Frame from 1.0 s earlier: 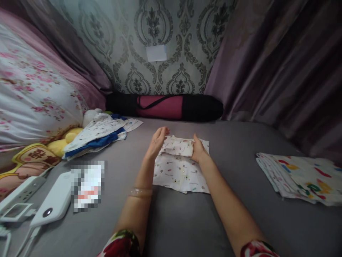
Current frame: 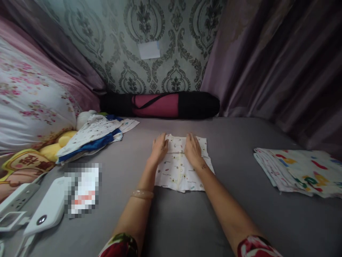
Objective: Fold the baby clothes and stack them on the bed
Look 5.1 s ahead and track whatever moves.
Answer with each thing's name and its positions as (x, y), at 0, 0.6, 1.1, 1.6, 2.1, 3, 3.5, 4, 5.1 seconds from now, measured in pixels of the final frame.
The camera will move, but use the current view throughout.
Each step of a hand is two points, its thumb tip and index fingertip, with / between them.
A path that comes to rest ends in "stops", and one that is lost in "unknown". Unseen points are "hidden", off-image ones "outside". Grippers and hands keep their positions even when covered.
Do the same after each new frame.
white patterned baby shirt: (180, 163) (182, 162) (180, 162) (181, 161) (181, 161) (184, 166) (182, 165) (182, 164) (183, 146)
left hand: (167, 142)/(168, 134) (173, 145)/(168, 139) (171, 141)/(169, 137) (174, 142)/(171, 136) (176, 146)/(172, 137) (154, 191)/(159, 182) (154, 186)/(155, 187) unknown
right hand: (188, 144)/(186, 135) (179, 147)/(183, 139) (184, 145)/(188, 138) (188, 142)/(191, 137) (191, 146)/(193, 138) (212, 207)/(203, 201) (223, 194)/(212, 192) (220, 192)/(208, 188) (206, 140)/(203, 138)

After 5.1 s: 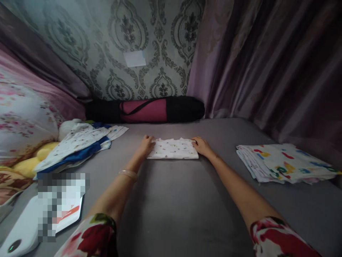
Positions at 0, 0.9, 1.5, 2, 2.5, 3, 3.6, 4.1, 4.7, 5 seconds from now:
left hand: (154, 142)/(155, 139) (168, 151)/(167, 143) (169, 151)/(166, 142) (168, 151)/(160, 141) (165, 149)/(158, 142) (160, 148)/(154, 142) (163, 148)/(156, 142) (168, 149)/(164, 141) (167, 149)/(165, 142) (164, 147)/(162, 142)
right hand: (193, 142)/(191, 140) (170, 151)/(167, 143) (171, 149)/(172, 141) (174, 150)/(178, 142) (182, 147)/(184, 141) (185, 147)/(189, 141) (179, 147)/(183, 141) (175, 148)/(177, 140) (170, 151)/(169, 142) (169, 151)/(169, 144)

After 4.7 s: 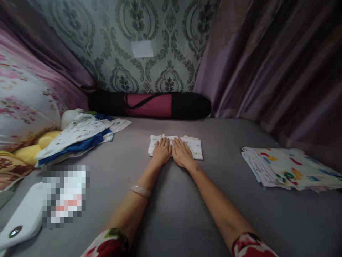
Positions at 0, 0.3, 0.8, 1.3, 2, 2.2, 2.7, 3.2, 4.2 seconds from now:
white patterned baby shirt: (176, 147) (176, 148) (176, 147) (176, 146) (175, 146) (175, 146) (176, 146) (176, 146) (179, 169)
left hand: (171, 145)/(169, 139) (168, 144)/(166, 138) (161, 143)/(161, 136) (174, 145)/(173, 140) (163, 142)/(160, 136) (163, 142)/(159, 137) (158, 139)/(160, 135) (159, 137)/(159, 134) (148, 186)/(159, 180)
right hand: (174, 148)/(174, 139) (173, 148)/(173, 140) (166, 144)/(168, 137) (176, 144)/(176, 138) (188, 142)/(192, 137) (188, 143)/(192, 138) (194, 140)/(193, 138) (196, 141)/(195, 137) (216, 182)/(203, 180)

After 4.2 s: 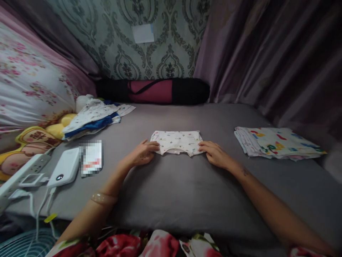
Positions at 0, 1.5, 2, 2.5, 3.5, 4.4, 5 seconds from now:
left hand: (151, 153)/(161, 150) (172, 143)/(172, 135) (172, 141)/(169, 133) (169, 139)/(165, 133) (162, 136)/(160, 131) (150, 130)/(152, 127) (148, 131)/(150, 127)
right hand: (208, 152)/(197, 151) (174, 142)/(173, 133) (177, 141)/(178, 133) (181, 140)/(182, 133) (188, 136)/(191, 130) (165, 139)/(167, 132) (154, 139)/(157, 131)

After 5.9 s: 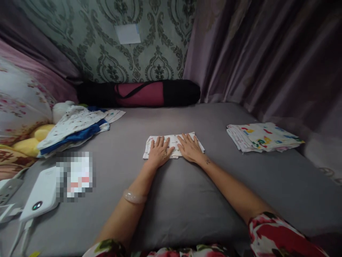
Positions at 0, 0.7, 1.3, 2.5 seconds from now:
white patterned baby shirt: (173, 145) (173, 146) (173, 147) (277, 132)
left hand: (173, 148)/(169, 139) (151, 144)/(147, 146) (158, 146)/(152, 148) (261, 127)/(257, 129)
right hand: (179, 145)/(178, 137) (200, 139)/(200, 142) (198, 146)/(197, 146) (306, 124)/(312, 123)

